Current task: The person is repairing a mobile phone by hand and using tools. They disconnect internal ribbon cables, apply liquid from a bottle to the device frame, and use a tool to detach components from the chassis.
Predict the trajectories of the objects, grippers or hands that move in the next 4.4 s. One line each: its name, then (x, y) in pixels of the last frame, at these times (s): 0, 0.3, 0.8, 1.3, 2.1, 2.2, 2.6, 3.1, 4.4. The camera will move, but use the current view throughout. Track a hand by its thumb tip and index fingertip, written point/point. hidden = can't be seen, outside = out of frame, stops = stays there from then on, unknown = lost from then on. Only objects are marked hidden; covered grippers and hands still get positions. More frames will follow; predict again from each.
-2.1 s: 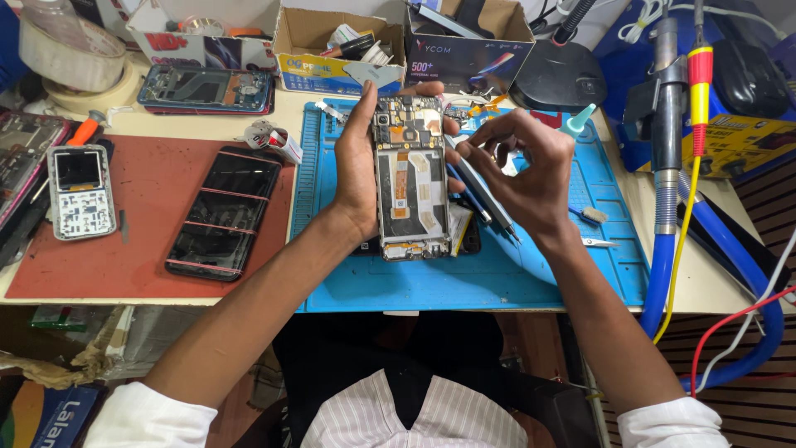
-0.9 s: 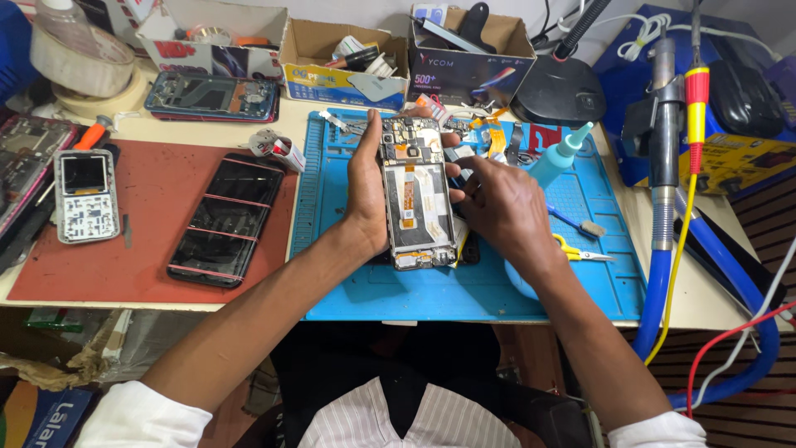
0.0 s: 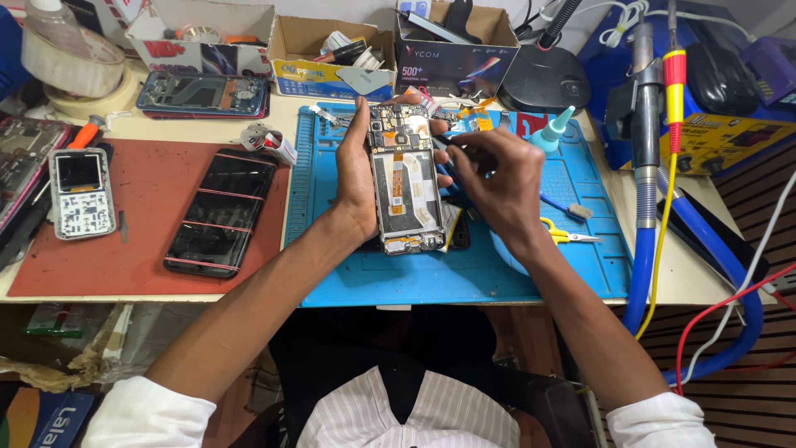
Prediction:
opened smartphone chassis with ribbon cables: (405, 179) (408, 178) (414, 178) (410, 175) (408, 174) (408, 174) (414, 179) (410, 178) (418, 192)
phone motherboard: (399, 128) (401, 126) (404, 126) (398, 122) (395, 122) (395, 122) (403, 125) (399, 125) (423, 141)
metal tweezers: (466, 153) (486, 120) (543, 114) (509, 160) (493, 161) (493, 161) (497, 164) (509, 153) hidden
left hand: (356, 99)/(417, 95) (366, 98)/(417, 93) (433, 160)/(426, 94) (419, 156)/(418, 94) (416, 155)/(419, 93) (416, 154)/(419, 92) (423, 158)/(429, 97) (425, 158)/(422, 96) (446, 172)/(444, 113)
right hand: (453, 151)/(457, 142) (483, 126)/(489, 119) (559, 113)/(553, 105) (459, 156)/(481, 141) (452, 159)/(474, 148) (459, 158)/(477, 149) (462, 156)/(478, 147) (503, 151)/(482, 132) (464, 146)/(454, 148)

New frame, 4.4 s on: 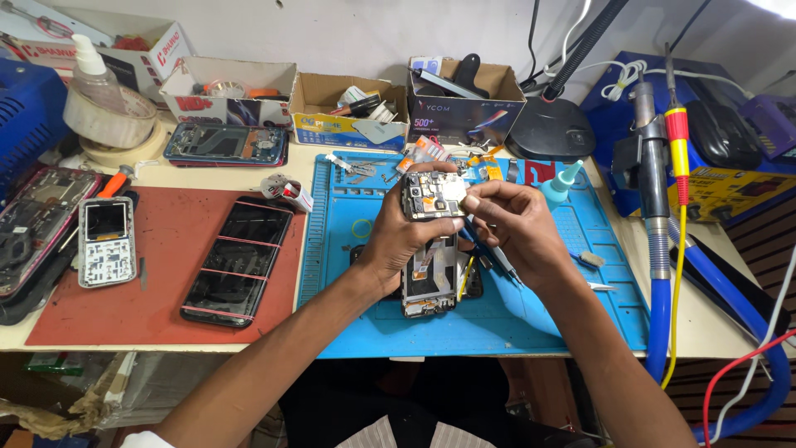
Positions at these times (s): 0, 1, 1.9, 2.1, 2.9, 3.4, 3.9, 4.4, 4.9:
opened smartphone chassis with ribbon cables: (432, 246) (441, 262) (447, 270) (448, 272) (446, 271) (442, 265) (442, 264) (440, 261) (429, 250)
phone motherboard: (435, 195) (479, 176) (488, 174) (489, 174) (503, 167) (500, 169) (501, 171) (497, 171) (494, 171)
left hand: (458, 228)/(455, 171) (467, 222)/(463, 179) (477, 232)/(473, 183) (480, 233)/(476, 188) (476, 233)/(475, 201) (468, 226)/(468, 184) (466, 225)/(465, 179) (462, 222)/(464, 181) (423, 177)/(455, 187)
right hand: (474, 201)/(465, 201) (493, 187)/(499, 180) (494, 188)/(497, 180) (495, 189)/(496, 179) (507, 181)/(508, 174) (502, 181)/(504, 175) (502, 185)/(506, 178) (498, 184)/(501, 179) (500, 186)/(501, 169)

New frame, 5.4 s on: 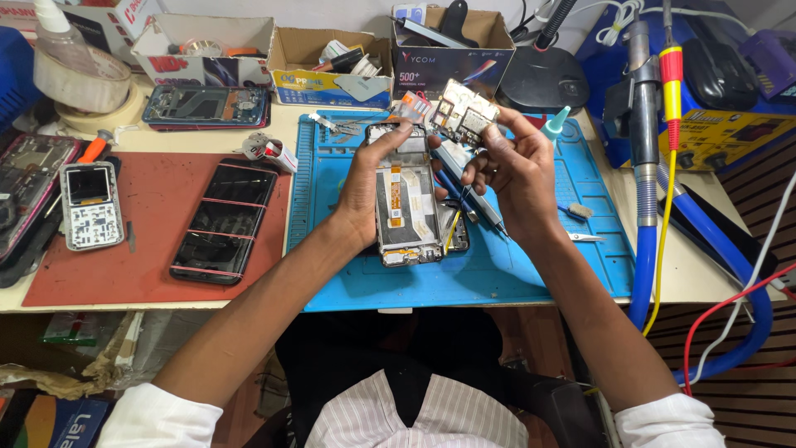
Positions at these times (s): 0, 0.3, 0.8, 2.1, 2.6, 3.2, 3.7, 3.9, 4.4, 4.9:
opened smartphone chassis with ribbon cables: (405, 194) (406, 193) (401, 185) (402, 182) (404, 184) (402, 184) (401, 182) (363, 156) (327, 128) (378, 144)
phone motherboard: (464, 115) (453, 126) (431, 137) (439, 130) (439, 133) (440, 135) (443, 134) (453, 123) (424, 185) (409, 226)
left hand: (404, 125)/(430, 140) (405, 123)/(435, 133) (401, 121)/(415, 123) (405, 133)/(418, 120) (407, 137)/(421, 123) (407, 140)/(417, 119) (401, 126)/(414, 116) (289, 110)/(337, 96) (241, 100)/(296, 72) (319, 95)/(381, 77)
right hand: (488, 131)/(476, 114) (474, 138)/(483, 130) (475, 150)/(459, 137) (485, 132)/(479, 109) (480, 136)/(468, 128) (478, 137)/(468, 129) (473, 140)/(467, 127) (479, 133)/(476, 115) (442, 172)/(430, 156) (435, 199)/(431, 179)

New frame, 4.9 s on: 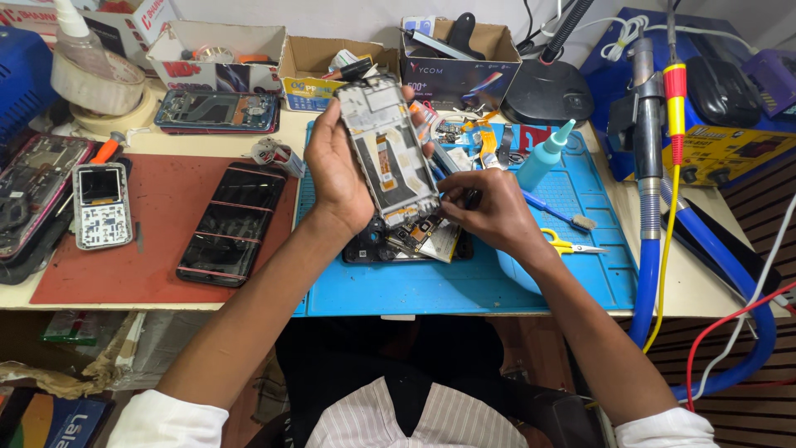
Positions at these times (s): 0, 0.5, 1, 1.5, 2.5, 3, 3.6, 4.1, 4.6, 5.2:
opened smartphone chassis with ribbon cables: (387, 151) (418, 176) (426, 187) (434, 210) (436, 214) (434, 207) (437, 195) (441, 200) (448, 205) (419, 187)
left hand: (331, 102)/(392, 86) (374, 117)/(441, 114) (391, 128)/(446, 103) (426, 148)/(471, 128) (427, 148)/(475, 131) (408, 128)/(465, 124) (415, 129)/(449, 115) (431, 139)/(451, 121) (442, 152)/(456, 122) (390, 124)/(438, 105)
right hand: (441, 207)/(438, 187) (453, 179)/(453, 168) (468, 166)/(466, 151) (473, 155)/(470, 145) (497, 155)/(471, 150) (506, 135)/(471, 143) (454, 167)/(456, 131) (453, 168)/(453, 132) (452, 171)/(450, 135) (473, 153)/(462, 127)

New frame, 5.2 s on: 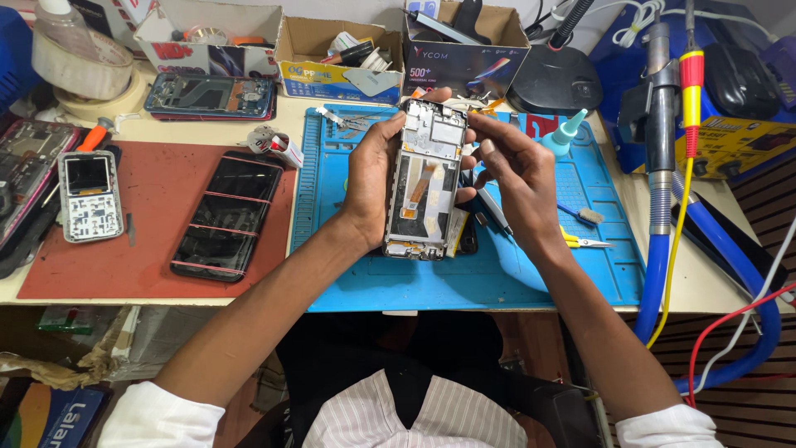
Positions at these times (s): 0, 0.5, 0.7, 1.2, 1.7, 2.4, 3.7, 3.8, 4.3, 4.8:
opened smartphone chassis with ribbon cables: (425, 180) (413, 176) (419, 169) (467, 154) (464, 153) (452, 161) (448, 172) (448, 172) (444, 162) (439, 145)
teal squeeze bottle: (556, 141) (556, 141) (556, 141) (550, 128) (527, 104) (471, 133) (494, 126) (490, 128) (476, 129) (460, 156)
left hand: (397, 113)/(447, 93) (362, 101)/(423, 92) (356, 106)/(400, 81) (439, 153)/(424, 95) (449, 178)/(420, 123) (443, 179)/(418, 131) (417, 155)/(413, 116) (416, 154)/(412, 116) (407, 143)/(409, 113) (399, 140)/(397, 106)
right hand: (482, 144)/(471, 117) (485, 138)/(487, 122) (536, 106)/(587, 84) (529, 138)/(554, 112) (510, 121)/(532, 84) (473, 159)/(472, 116) (486, 142)/(501, 101) (482, 145)/(496, 100) (477, 146)/(490, 101) (468, 175)/(466, 136)

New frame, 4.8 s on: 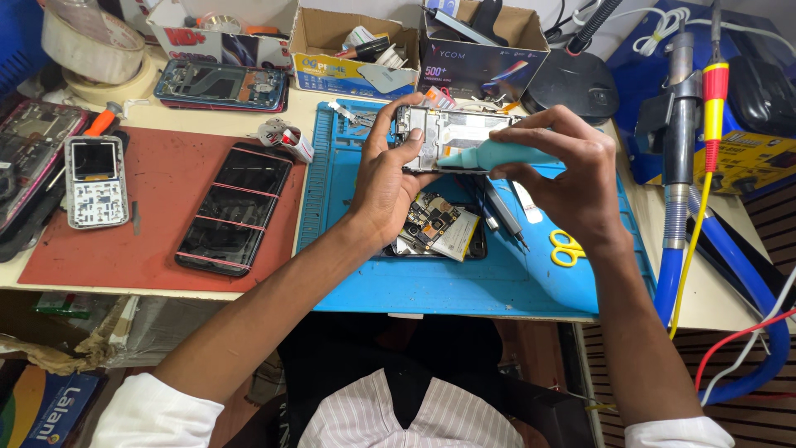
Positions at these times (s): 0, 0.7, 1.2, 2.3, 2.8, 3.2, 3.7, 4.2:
opened smartphone chassis with ribbon cables: (463, 141) (462, 142) (446, 139) (447, 139) (476, 167) (479, 158) stops
teal squeeze bottle: (504, 154) (528, 135) (516, 154) (520, 153) (550, 136) (559, 141) (559, 145) (580, 132)
left hand: (421, 134)/(422, 98) (420, 134)/(417, 105) (416, 135)/(399, 115) (415, 134)/(402, 115) (452, 142)/(460, 121) (451, 142)/(456, 123) (452, 144)/(461, 124) (448, 138)/(454, 118)
right hand: (491, 174)/(494, 133) (508, 145)/(524, 113) (494, 175)/(511, 130) (498, 171)/(518, 129) (532, 148)/(551, 117) (545, 159)/(568, 121) (538, 158)/(561, 117) (563, 142)/(587, 105)

